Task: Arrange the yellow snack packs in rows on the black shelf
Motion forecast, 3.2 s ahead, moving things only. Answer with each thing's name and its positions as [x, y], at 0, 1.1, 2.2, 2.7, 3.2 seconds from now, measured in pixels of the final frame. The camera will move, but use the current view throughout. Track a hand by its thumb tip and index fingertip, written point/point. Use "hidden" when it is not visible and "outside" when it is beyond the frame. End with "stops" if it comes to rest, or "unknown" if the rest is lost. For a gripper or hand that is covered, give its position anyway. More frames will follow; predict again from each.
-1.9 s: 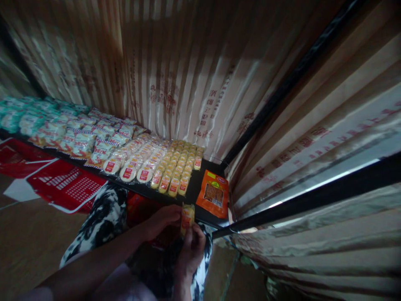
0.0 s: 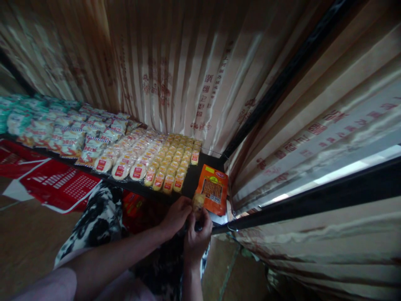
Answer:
yellow snack pack with red label: [198, 204] [192, 217] [195, 209] [200, 197] [202, 186]
left hand: [189, 210]/[193, 205] [182, 212]/[186, 196] [185, 209]/[190, 199] [196, 204]/[201, 196] [200, 192]/[203, 184]
right hand: [194, 214]/[201, 209] [202, 221]/[195, 216] [194, 214]/[196, 208] [200, 202]/[204, 199] [200, 191]/[204, 187]

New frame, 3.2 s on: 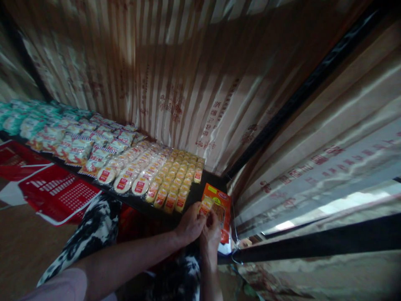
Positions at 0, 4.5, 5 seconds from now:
yellow snack pack with red label: [205, 207] hidden [197, 180]

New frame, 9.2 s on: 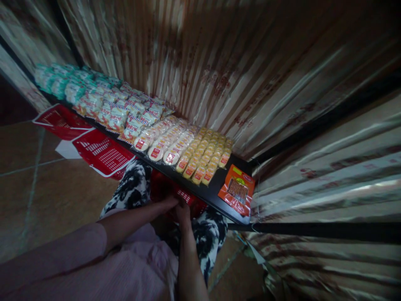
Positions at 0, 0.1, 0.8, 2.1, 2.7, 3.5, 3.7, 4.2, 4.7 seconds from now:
yellow snack pack with red label: hidden hidden [180, 206] [195, 214] [218, 216] [232, 201] [231, 199] [226, 203] [229, 195]
right hand: [176, 204]/[176, 195] [177, 203]/[177, 195] [184, 208]/[186, 201] [205, 213]/[209, 208] [226, 214]/[230, 210] [234, 207]/[235, 200] [238, 206]/[236, 199] [241, 201]/[233, 193] [233, 204]/[229, 198]

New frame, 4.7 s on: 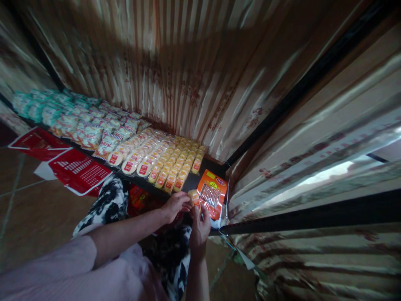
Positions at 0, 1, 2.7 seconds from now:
yellow snack pack with red label: [194, 199] [197, 179] [195, 167]
left hand: [190, 199]/[191, 198] [198, 192]/[200, 184] [216, 172]/[215, 168]
right hand: [197, 207]/[198, 202] [196, 188]/[200, 185] unknown

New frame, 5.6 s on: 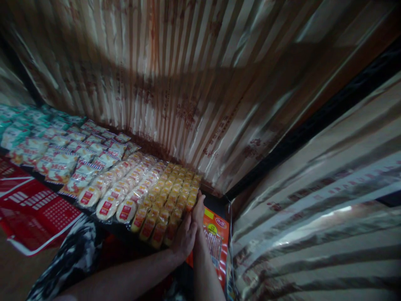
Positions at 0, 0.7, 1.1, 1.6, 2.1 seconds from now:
left hand: [195, 223]/[192, 212] [197, 225]/[193, 213] [196, 229]/[194, 218] [192, 257]/[196, 246] outside
right hand: [197, 194]/[196, 191] [205, 190]/[199, 187] [210, 196]/[206, 191] [211, 226]/[205, 213] [187, 264]/[182, 248]

